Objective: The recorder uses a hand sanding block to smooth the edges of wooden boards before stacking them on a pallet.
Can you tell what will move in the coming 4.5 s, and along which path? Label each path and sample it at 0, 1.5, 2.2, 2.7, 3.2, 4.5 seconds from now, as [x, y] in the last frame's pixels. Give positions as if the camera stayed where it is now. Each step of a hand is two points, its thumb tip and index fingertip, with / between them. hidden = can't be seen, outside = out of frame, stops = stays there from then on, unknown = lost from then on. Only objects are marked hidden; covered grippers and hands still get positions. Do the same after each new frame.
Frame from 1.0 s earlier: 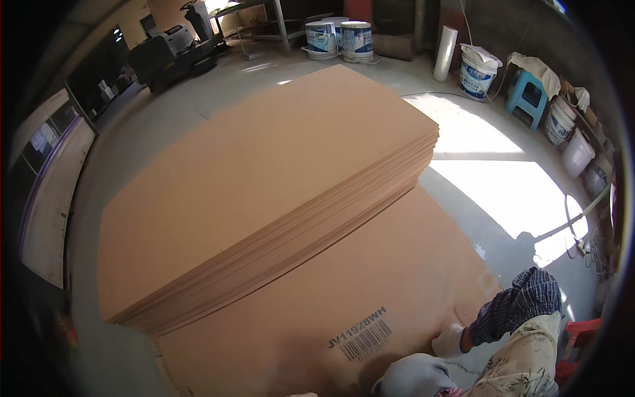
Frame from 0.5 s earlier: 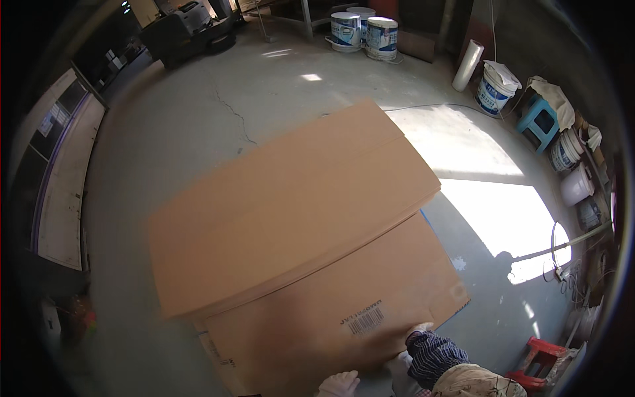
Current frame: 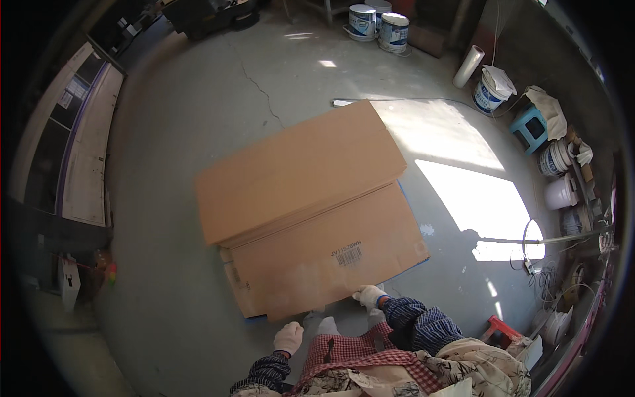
left hand: [301, 329]/[298, 329] [416, 362]/[411, 357] [475, 381]/[472, 379] outside outside outside
right hand: [352, 296]/[353, 296] outside outside outside outside outside

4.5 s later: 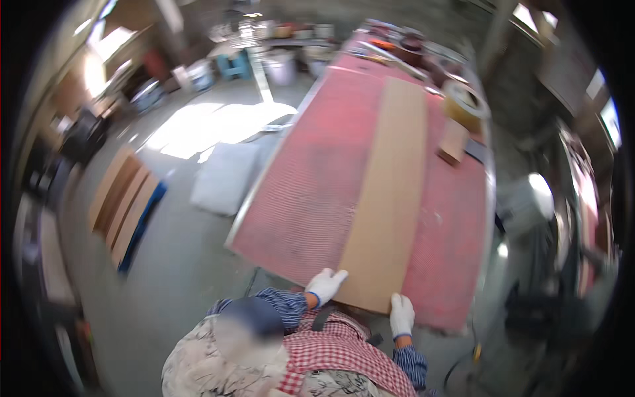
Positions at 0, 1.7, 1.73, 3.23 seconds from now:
long narrow wooden board: [393, 184] [375, 245] [375, 248] [390, 258]
left hand: [346, 272]/[332, 275] [321, 322]/[316, 321] [319, 326]/[315, 325] [373, 327]/[365, 319]
right hand: [396, 296]/[399, 297] [371, 340]/[365, 335] [369, 342]/[363, 338] [377, 391]/[371, 382]

